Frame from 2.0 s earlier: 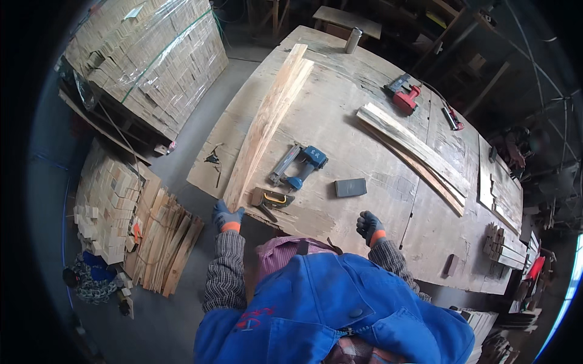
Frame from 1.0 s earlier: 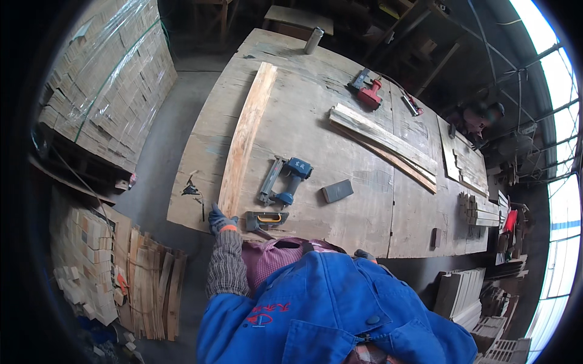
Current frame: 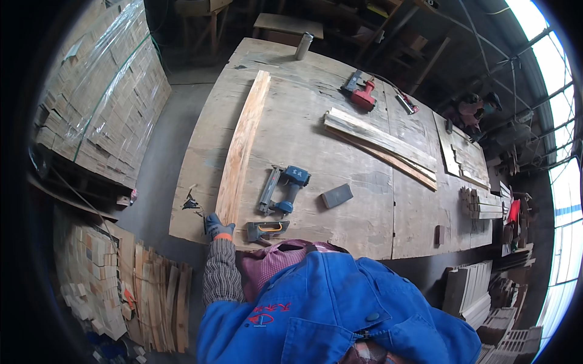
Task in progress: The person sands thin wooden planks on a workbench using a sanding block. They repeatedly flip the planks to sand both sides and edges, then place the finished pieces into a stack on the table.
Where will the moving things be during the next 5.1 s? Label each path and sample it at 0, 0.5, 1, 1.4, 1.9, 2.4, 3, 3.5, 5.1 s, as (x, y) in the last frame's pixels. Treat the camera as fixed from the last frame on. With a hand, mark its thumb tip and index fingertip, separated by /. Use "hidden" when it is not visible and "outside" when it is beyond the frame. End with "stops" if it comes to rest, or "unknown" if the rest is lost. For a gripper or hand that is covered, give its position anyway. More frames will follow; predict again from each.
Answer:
left hand: (233, 227)/(216, 217) (232, 227)/(215, 218) (230, 227)/(214, 219) (236, 232)/(219, 224) (235, 237)/(217, 228) (236, 237)/(216, 224) (237, 239)/(214, 223) (234, 242)/(212, 223) unknown
right hand: (354, 258)/(353, 257) (357, 260)/(355, 260) (353, 260)/(352, 260) (353, 260)/(352, 260) (354, 264)/(352, 264) (353, 263)/(352, 264) (354, 264)/(353, 265) (352, 265)/(352, 266) (349, 274)/(350, 275)

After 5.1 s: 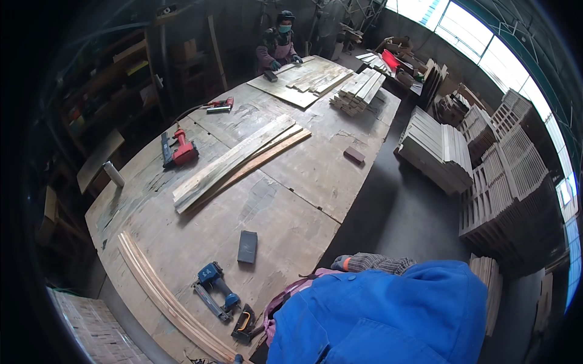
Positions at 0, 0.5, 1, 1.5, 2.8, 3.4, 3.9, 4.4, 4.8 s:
bunch of long wooden planks: hidden hidden hidden hidden (185, 327) (178, 315) (170, 311) stops
right hand: (330, 271)/(332, 268) (325, 269)/(328, 269) (330, 267)/(333, 268) (327, 268)/(330, 267) (328, 246)/(328, 245) (325, 255)/(325, 255) (326, 261)/(323, 259) (324, 257)/(323, 258) (322, 258)/(323, 258)

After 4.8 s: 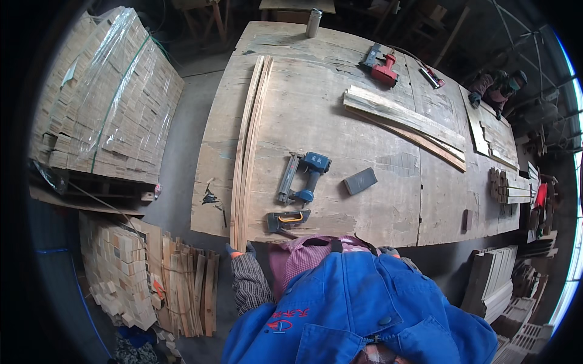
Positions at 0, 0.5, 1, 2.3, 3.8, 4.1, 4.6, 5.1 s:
bunch of long wooden planks: (248, 144) (247, 144) (249, 136) (237, 128) (234, 141) stops
left hand: (223, 238)/(233, 243) (226, 237)/(222, 248) (253, 171)/(223, 163) (229, 166)/(217, 163) (286, 230)/(280, 224) (327, 236)/(321, 228) (360, 237)/(355, 231) (358, 234)/(351, 229)
right hand: (377, 247)/(376, 248) (377, 247)/(376, 248) (379, 250)/(378, 250) (372, 237)/(372, 238) (384, 265)/(382, 266) (392, 293)/(388, 295) (378, 308)/(374, 309) (418, 289)/(415, 291)

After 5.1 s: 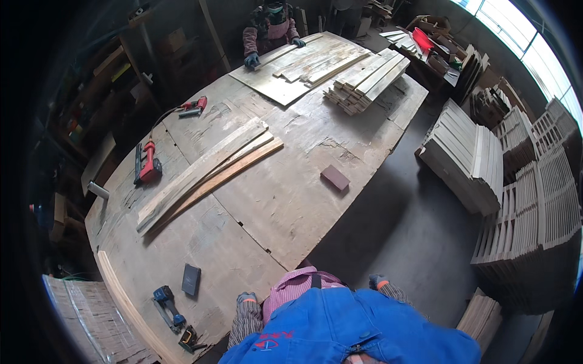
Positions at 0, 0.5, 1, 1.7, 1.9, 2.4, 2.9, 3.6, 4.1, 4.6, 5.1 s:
pale thin wooden plank: (200, 173) (200, 173) (200, 173) (200, 173) (200, 173) (200, 173) (205, 179) (206, 189) (212, 204) (243, 218) (200, 265)
left hand: (254, 296)/(248, 296) (257, 291)/(251, 295) (288, 291)/(286, 295) (296, 308)/(297, 311) (300, 313)/(298, 315) (303, 322)/(304, 325) (318, 313)/(317, 318) (329, 317)/(329, 321) (318, 307)/(316, 311) (269, 263)/(261, 267) (228, 263)/(233, 248)
right hand: (368, 275)/(368, 278) (359, 255)/(359, 256) (372, 225)/(371, 226) (349, 228)/(349, 228) (342, 221)/(342, 222) (283, 183)/(286, 182) (246, 154)/(245, 144) (251, 155)/(245, 154) (276, 184)/(262, 178) (309, 203)/(291, 185) (240, 244)/(228, 240)

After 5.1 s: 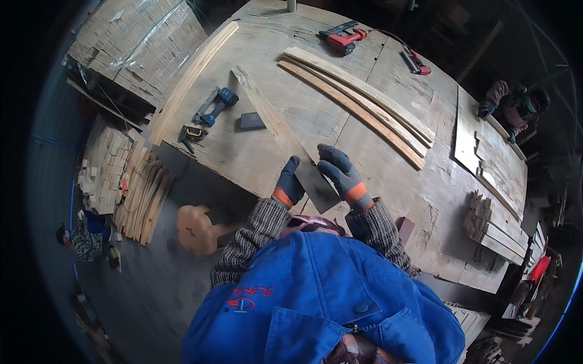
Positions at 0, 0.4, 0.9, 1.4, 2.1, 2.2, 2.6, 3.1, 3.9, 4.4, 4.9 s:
pale thin wooden plank: (278, 127) (260, 124) (266, 119) (300, 132) (336, 159) (331, 169) (324, 173) (315, 173) (308, 185) (299, 182) (292, 185)
reddish-brown sanding block: (405, 229) (405, 229) (405, 229) (405, 229) (405, 229) (405, 229) (405, 229) (405, 229) (407, 227) (410, 214) (414, 177)
left hand: (292, 156)/(309, 157) (242, 127)/(268, 117) (272, 128)/(283, 120) (325, 161)/(332, 157) (238, 125)/(248, 130) (228, 125)/(241, 126) (229, 141)/(235, 140) (271, 174)/(276, 172) (187, 181)/(189, 171) (168, 179)/(176, 168) (154, 177)/(163, 170)
right hand: (321, 166)/(320, 152) (317, 170)/(309, 162) (331, 182)/(324, 176) (338, 192)/(331, 181) (428, 233)/(417, 218) (430, 236)/(416, 222) (425, 219)/(418, 213) (363, 181)/(352, 183) (390, 227)/(407, 228) (397, 212)/(411, 214) (400, 180)/(409, 175)

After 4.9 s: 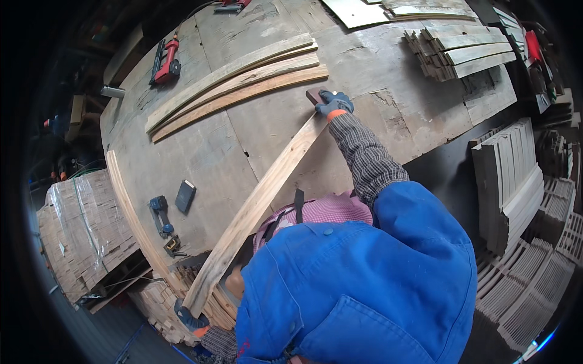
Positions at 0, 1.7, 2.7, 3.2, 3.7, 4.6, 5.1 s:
pale thin wooden plank: (261, 194) (258, 195) (256, 187) (255, 178) (258, 176) stops
reddish-brown sanding block: (319, 98) (298, 123) (345, 97) (346, 100) (312, 130) (305, 134) (303, 137)
left hand: (178, 310)/(179, 298) (173, 309)/(171, 300) (169, 292)/(165, 292) (165, 266)/(164, 268) (158, 259)/(156, 255) stops
right hand: (317, 108)/(323, 93) (309, 136)/(305, 116) (338, 109)/(347, 95) (336, 110)/(345, 95) (318, 141)/(319, 118) (310, 143)/(313, 124) (306, 153)/(313, 127)

